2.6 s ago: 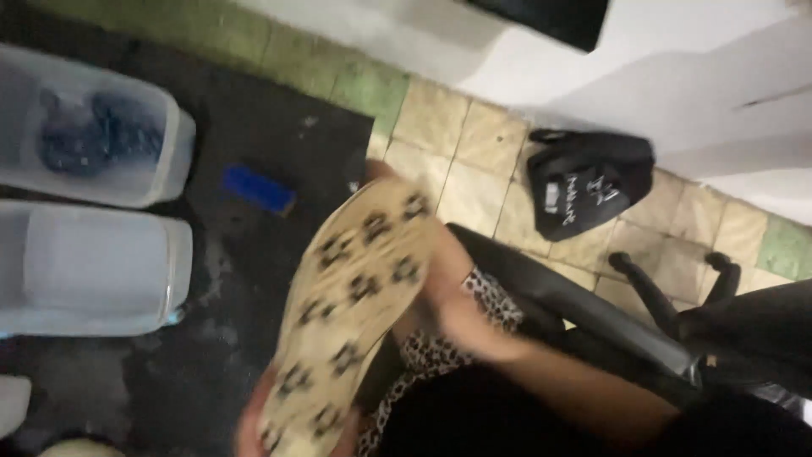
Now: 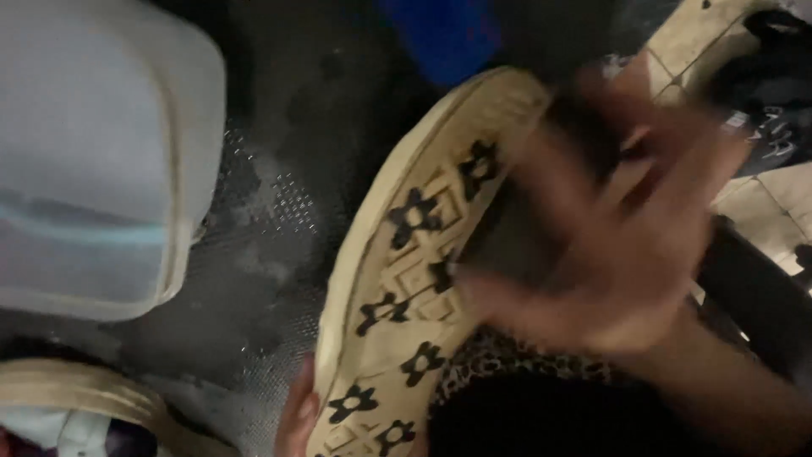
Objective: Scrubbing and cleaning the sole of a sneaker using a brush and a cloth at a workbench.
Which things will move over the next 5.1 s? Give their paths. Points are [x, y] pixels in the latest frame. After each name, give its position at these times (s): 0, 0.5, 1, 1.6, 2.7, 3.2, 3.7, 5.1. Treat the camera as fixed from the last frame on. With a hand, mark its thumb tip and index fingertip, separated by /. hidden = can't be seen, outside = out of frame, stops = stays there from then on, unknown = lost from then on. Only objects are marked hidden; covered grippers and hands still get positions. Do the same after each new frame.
sneaker with cream flower-patterned sole: [400, 298] [400, 325] [429, 286] [434, 287] [437, 290] [456, 290] [421, 282] [434, 327]
dark scrub brush with pale bristles: [546, 203] [456, 228] [539, 195] [616, 163] [653, 217] [598, 213] [522, 207] [654, 234]
left hand: [304, 412]/[339, 386] [346, 402]/[340, 359] outside/[331, 371] [428, 399]/[326, 298] [419, 383]/[321, 321] [440, 403]/[317, 338] [433, 368]/[357, 288] [438, 437]/[327, 386]
right hand: [465, 251]/[515, 163] [388, 335]/[404, 207] [648, 118]/[602, 127] [605, 229]/[569, 91] [659, 217]/[647, 158] unknown

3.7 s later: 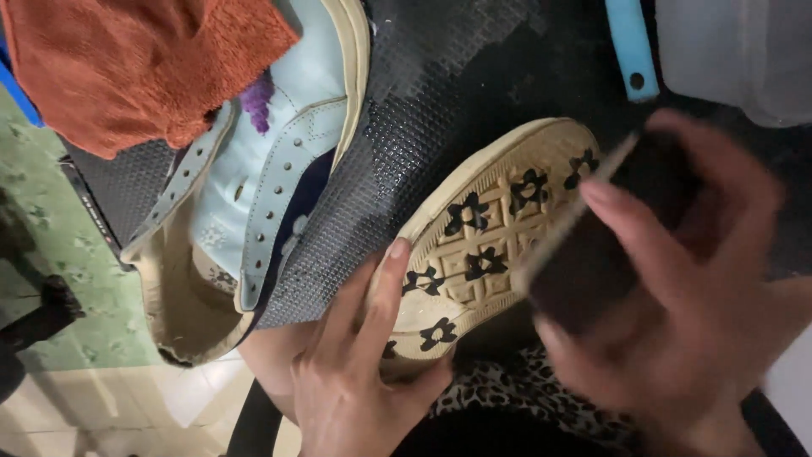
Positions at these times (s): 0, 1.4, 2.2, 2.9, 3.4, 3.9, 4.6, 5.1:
sneaker with cream flower-patterned sole: [463, 260] [462, 316] [452, 253] [432, 247] [429, 280] [450, 258] [427, 237] [452, 258]
dark scrub brush with pale bristles: [609, 228] [755, 312] [535, 227] [576, 181] [649, 219] [602, 257] [582, 189] [430, 385]
left hand: [445, 343]/[399, 247] [429, 411]/[342, 335] [444, 331]/[400, 223] [420, 332]/[327, 203] [389, 383]/[307, 321] [432, 362]/[340, 294] [412, 345]/[329, 264] [412, 355]/[334, 285]
right hand: [552, 306]/[609, 191] outside/[775, 242] [498, 236]/[491, 175] [537, 189]/[560, 133] [643, 253]/[700, 152] [595, 279]/[623, 193] [546, 200]/[550, 137] [415, 386]/[387, 390]

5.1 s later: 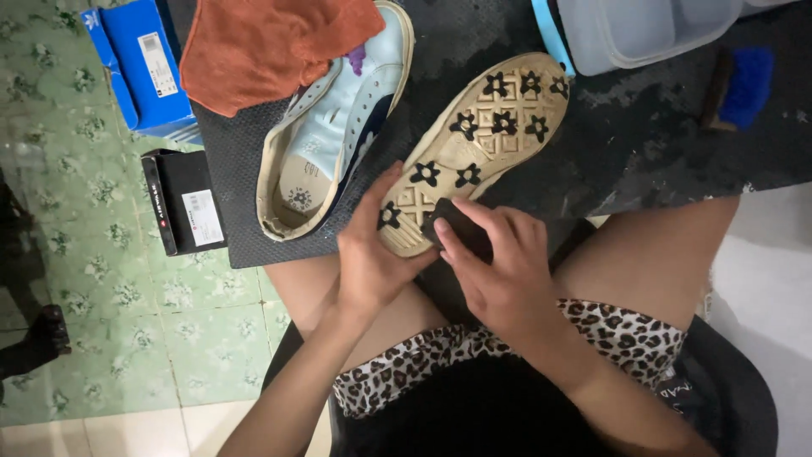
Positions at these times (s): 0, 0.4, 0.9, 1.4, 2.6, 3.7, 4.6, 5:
sneaker with cream flower-patterned sole: [469, 150] [469, 149] [462, 147] [477, 134] [470, 143] [460, 156] [453, 171] [455, 173]
dark scrub brush with pale bristles: [459, 228] [449, 217] [437, 232] [429, 196] [581, 164] [563, 148] [578, 222] [581, 250]
left hand: [441, 240]/[397, 170] [443, 242]/[396, 168] [440, 238]/[393, 167] [442, 236]/[396, 169] [440, 232]/[394, 164] [425, 239]/[388, 167] [422, 252]/[384, 173] [421, 251]/[385, 177]
right hand: [447, 245]/[434, 222] [431, 234]/[417, 212] [426, 240]/[405, 219] [428, 222]/[404, 202] [576, 218]/[607, 103] [569, 173]/[586, 107] [582, 260]/[608, 162] [577, 290]/[616, 183]

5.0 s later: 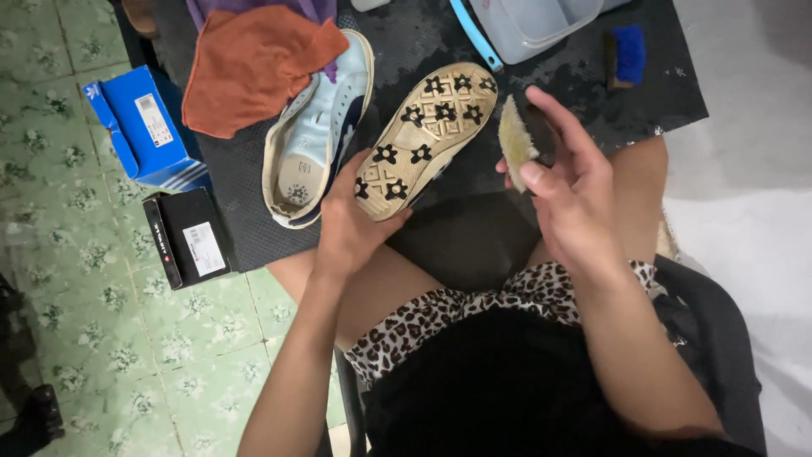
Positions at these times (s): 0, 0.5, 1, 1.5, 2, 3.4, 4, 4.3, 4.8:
sneaker with cream flower-patterned sole: [422, 137] [433, 134] [502, 175] [506, 180] [425, 149] [435, 129] [428, 154] [451, 119] [439, 125]
dark scrub brush with pale bristles: [520, 142] [561, 121] [722, 132] [677, 131] [575, 149] [482, 144] [487, 90] [461, 167] [464, 162]
left hand: [407, 210]/[367, 149] [413, 206]/[376, 141] [402, 231]/[447, 120] [474, 261]/[440, 185] [439, 224]/[378, 192] [455, 212]/[396, 166] [448, 231]/[392, 179] [457, 213]/[405, 161] [450, 224]/[387, 167]
right hand: [522, 165]/[533, 93] [545, 147]/[572, 89] [797, 133]/[683, 92] [725, 138]/[654, 100] [623, 141]/[556, 125] [468, 179]/[463, 122] [462, 129]/[466, 58] [444, 225]/[432, 144] [448, 215]/[434, 140]

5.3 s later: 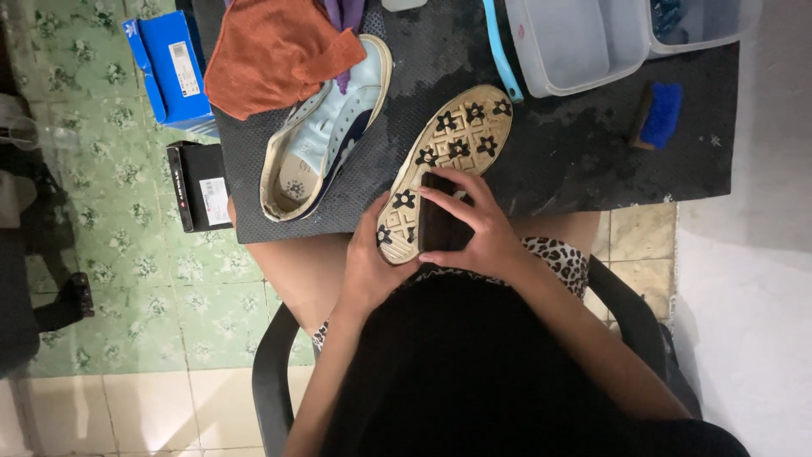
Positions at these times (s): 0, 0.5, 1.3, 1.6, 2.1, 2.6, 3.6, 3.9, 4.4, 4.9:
sneaker with cream flower-patterned sole: [438, 163] [434, 162] [436, 163] [445, 164] [447, 163] [417, 202] stops
dark scrub brush with pale bristles: [444, 213] [442, 213] [440, 214] [421, 224] [411, 208] [469, 128] [525, 160] [514, 159] [493, 167] [494, 168]
left hand: [424, 259]/[385, 193] [342, 257]/[326, 207] [388, 289]/[371, 247] [428, 254]/[389, 193] [422, 262]/[389, 202] [404, 278]/[367, 214] [401, 267]/[359, 218] [399, 267]/[358, 216] [402, 275]/[360, 212] [402, 274]/[361, 213]
right hand: [417, 260]/[419, 189] [416, 258]/[420, 187] [414, 259]/[420, 187] [394, 263]/[396, 203] [391, 231]/[392, 181] [439, 155]/[457, 107] [580, 154]/[506, 126] [551, 158]/[507, 122] [471, 191]/[486, 137] [476, 187]/[490, 138]

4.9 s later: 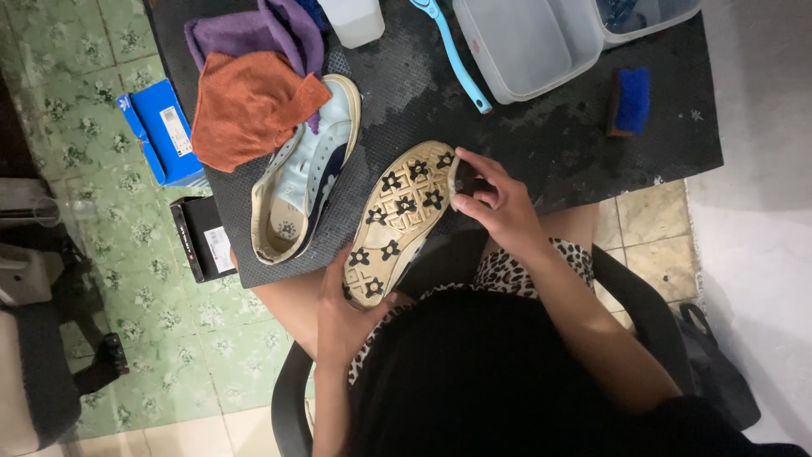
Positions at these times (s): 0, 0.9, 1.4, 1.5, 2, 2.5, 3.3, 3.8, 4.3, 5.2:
sneaker with cream flower-patterned sole: [397, 225] [400, 220] [398, 210] [398, 207] [404, 205] [413, 209] [413, 195] [396, 215] [415, 197] [380, 241]
dark scrub brush with pale bristles: [467, 182] [467, 181] [483, 171] [486, 166] [441, 160] [460, 172] [393, 210] [420, 199] [389, 208] [420, 171]
left hand: [397, 298]/[348, 244] [403, 293]/[355, 237] [407, 251]/[358, 201] [405, 252]/[355, 200] [424, 255]/[370, 206] [419, 260]/[374, 198] [411, 254]/[375, 205] [412, 259]/[374, 201] [410, 256]/[371, 206] [397, 319]/[315, 268]
right hand: [451, 203]/[458, 153] [454, 203]/[460, 157] [474, 188]/[481, 146] [477, 186]/[483, 143] [422, 202]/[420, 142] [438, 202]/[450, 144] [382, 237]/[365, 202] [409, 202]/[403, 172] [381, 231]/[359, 201] [425, 194]/[412, 156]

